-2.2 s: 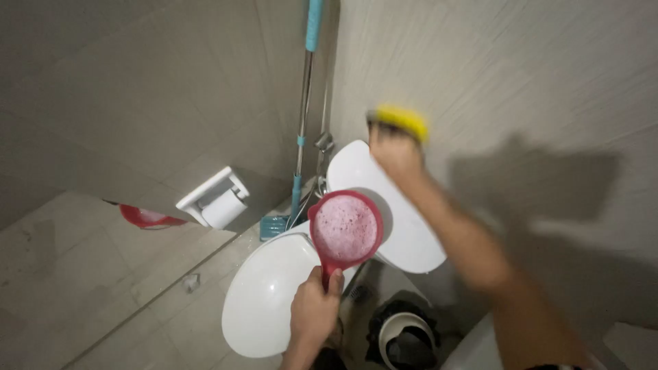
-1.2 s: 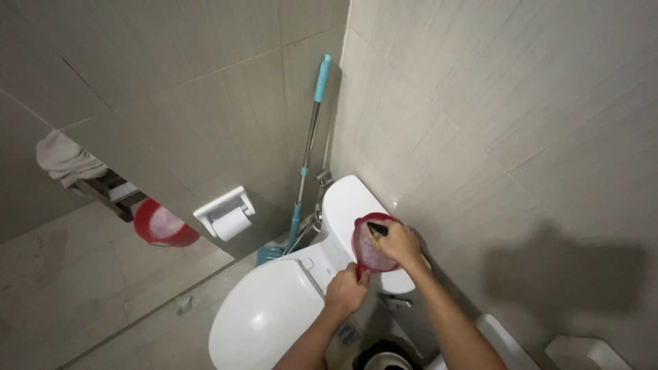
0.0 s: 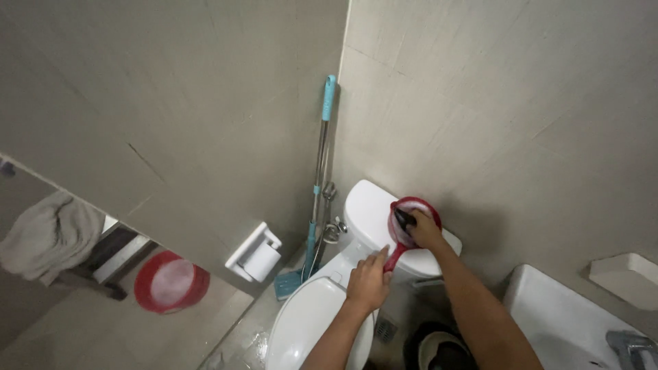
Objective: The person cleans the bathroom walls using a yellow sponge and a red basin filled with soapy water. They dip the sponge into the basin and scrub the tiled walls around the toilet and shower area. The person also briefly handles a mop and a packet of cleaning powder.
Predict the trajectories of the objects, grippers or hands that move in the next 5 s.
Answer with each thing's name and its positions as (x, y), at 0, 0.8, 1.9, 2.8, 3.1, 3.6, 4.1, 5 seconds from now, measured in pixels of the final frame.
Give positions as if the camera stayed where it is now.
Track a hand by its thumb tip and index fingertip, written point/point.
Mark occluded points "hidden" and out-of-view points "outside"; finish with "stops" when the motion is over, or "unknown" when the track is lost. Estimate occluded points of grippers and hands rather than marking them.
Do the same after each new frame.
red plastic water dipper: (413, 222) (398, 247) (353, 209) (352, 206) (357, 210) (356, 214) (360, 212) (367, 217)
yellow scrub brush with black handle: (404, 219) outside (328, 40) (331, 132) (348, 117) (340, 161) (322, 109) (352, 154)
left hand: (389, 275)/(385, 245) (383, 276)/(369, 241) (344, 241)/(336, 216) (350, 239)/(338, 211) (355, 241)/(343, 216) (353, 244)/(341, 217) (355, 244)/(344, 215) (367, 243)/(356, 214)
right hand: (410, 220)/(405, 211) (483, 14)/outside (369, 78)/(356, 54) (348, 156)/(344, 147) (383, 142)/(379, 135) (357, 179)/(356, 174) (344, 138)/(339, 126) (356, 177)/(359, 178)

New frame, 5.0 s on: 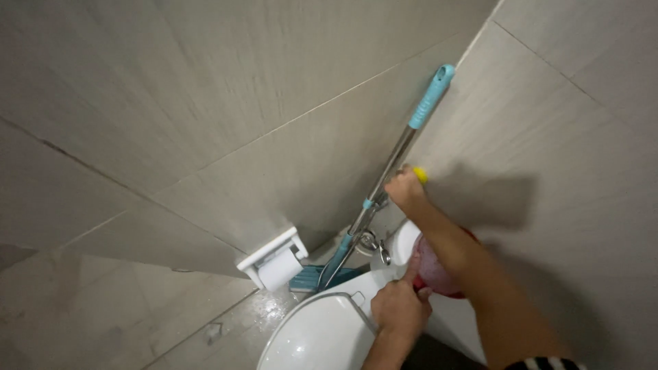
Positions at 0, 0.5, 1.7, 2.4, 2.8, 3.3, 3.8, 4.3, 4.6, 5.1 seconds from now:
red plastic water dipper: (436, 267) (440, 269) (404, 246) (394, 229) (384, 244) (444, 344) stops
yellow scrub brush with black handle: (414, 176) (409, 167) (415, 202) (399, 237) (454, 357) stops
teal and steel flat mop: (368, 203) (368, 203) (368, 203) (366, 145) (356, 173) outside outside outside outside hidden
left hand: (429, 294)/(415, 253) (429, 296)/(416, 255) (380, 268)/(373, 236) (366, 141)/(340, 122) (349, 161)/(339, 163) (330, 278)/(318, 264) (331, 336)/(309, 328) (328, 315)/(313, 306) (303, 319)/(290, 313) (302, 342)/(286, 332)
right hand: (397, 188)/(400, 189) (387, 173)/(386, 164) (413, 197)/(407, 184) (390, 230)/(390, 216) (389, 217)/(390, 207) (321, 272)/(314, 255) (314, 316)/(308, 306) (306, 309)/(309, 283) (302, 316)/(296, 303) (296, 336)/(295, 310)

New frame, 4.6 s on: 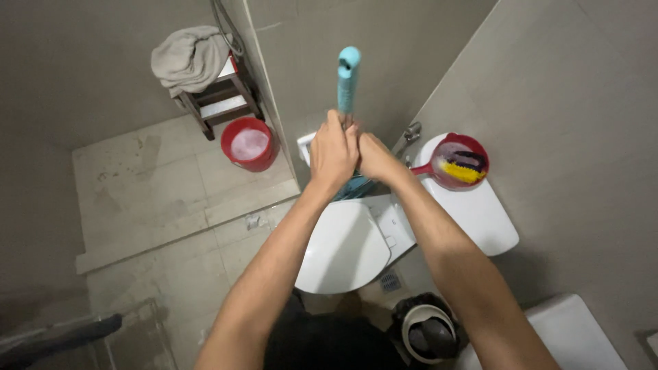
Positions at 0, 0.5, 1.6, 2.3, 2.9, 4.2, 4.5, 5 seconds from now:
teal and steel flat mop: (347, 132) (348, 112) (354, 94) (365, 92) (259, 146) outside outside outside
left hand: (354, 126)/(345, 122) (357, 107)/(347, 103) (360, 93)/(350, 80) (370, 93)/(363, 76) (259, 166)/(238, 149) outside outside outside
right hand: (348, 151)/(345, 142) (346, 138)/(349, 124) (357, 119)/(361, 114) (365, 115)/(367, 105) (278, 161)/(277, 150) outside outside outside

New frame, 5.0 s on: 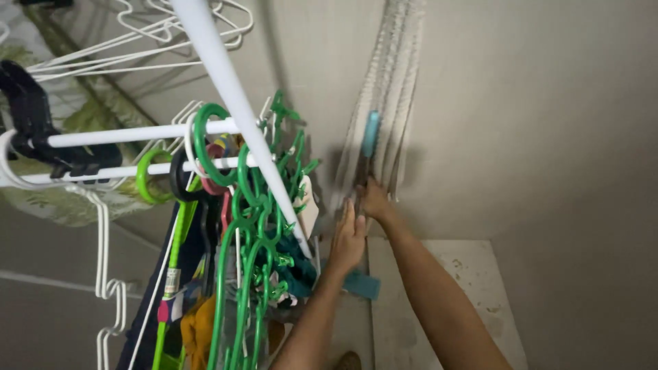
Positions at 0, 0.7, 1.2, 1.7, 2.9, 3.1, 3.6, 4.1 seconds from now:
teal and steel flat mop: (361, 188) (355, 208) (355, 208) (355, 208) hidden hidden hidden hidden
left hand: (362, 216)/(347, 199) (392, 283)/(384, 256) outside outside outside outside outside unknown
right hand: (354, 190)/(364, 178) (394, 279)/(396, 270) outside outside outside outside outside outside

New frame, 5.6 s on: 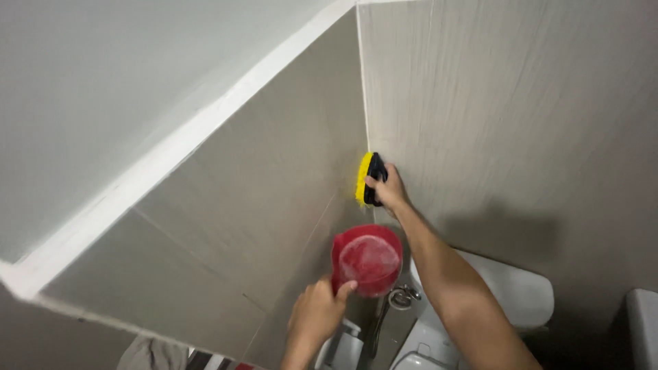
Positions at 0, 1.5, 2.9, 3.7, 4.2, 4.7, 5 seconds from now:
red plastic water dipper: (367, 261) (365, 272) (358, 266) (352, 269) (354, 275) (353, 273) (364, 276)
yellow scrub brush with black handle: (370, 179) (383, 228) (365, 133) (356, 135) (371, 157) (363, 196) (372, 201)
left hand: (354, 282)/(336, 287) (346, 306)/(326, 304) (339, 301)/(321, 299) (338, 303)/(316, 298) (341, 312)/(322, 317) (337, 309)/(321, 313) (349, 313)/(330, 311)
right hand: (363, 176)/(377, 162) (384, 219)/(388, 210) (363, 133)/(369, 126) (355, 138)/(363, 129) (374, 158)/(380, 150) (364, 191)/(375, 185) (375, 196)/(380, 185)

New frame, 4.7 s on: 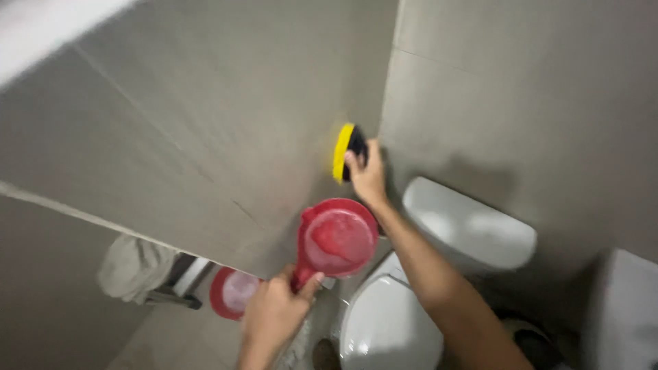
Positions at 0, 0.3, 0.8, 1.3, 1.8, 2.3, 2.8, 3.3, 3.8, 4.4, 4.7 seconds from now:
red plastic water dipper: (338, 238) (350, 242) (496, 266) (609, 304) (649, 288) (624, 276) (634, 314) hidden hidden hidden hidden
yellow scrub brush with black handle: (350, 153) (361, 160) (496, 244) (589, 292) (627, 281) (605, 271) (629, 316) hidden hidden hidden hidden
left hand: (319, 274)/(301, 276) (331, 277)/(311, 275) (464, 290)/(439, 281) (565, 322)/(536, 307) (589, 283)/(571, 288) (572, 281)/(558, 283) (511, 288)/(498, 271) outside outside unknown
right hand: (350, 147)/(363, 141) (363, 153)/(369, 142) (488, 243)/(496, 229) (587, 298)/(590, 281) (628, 300)/(632, 278) (604, 293)/(607, 272) (530, 276)/(524, 264) outside outside unknown

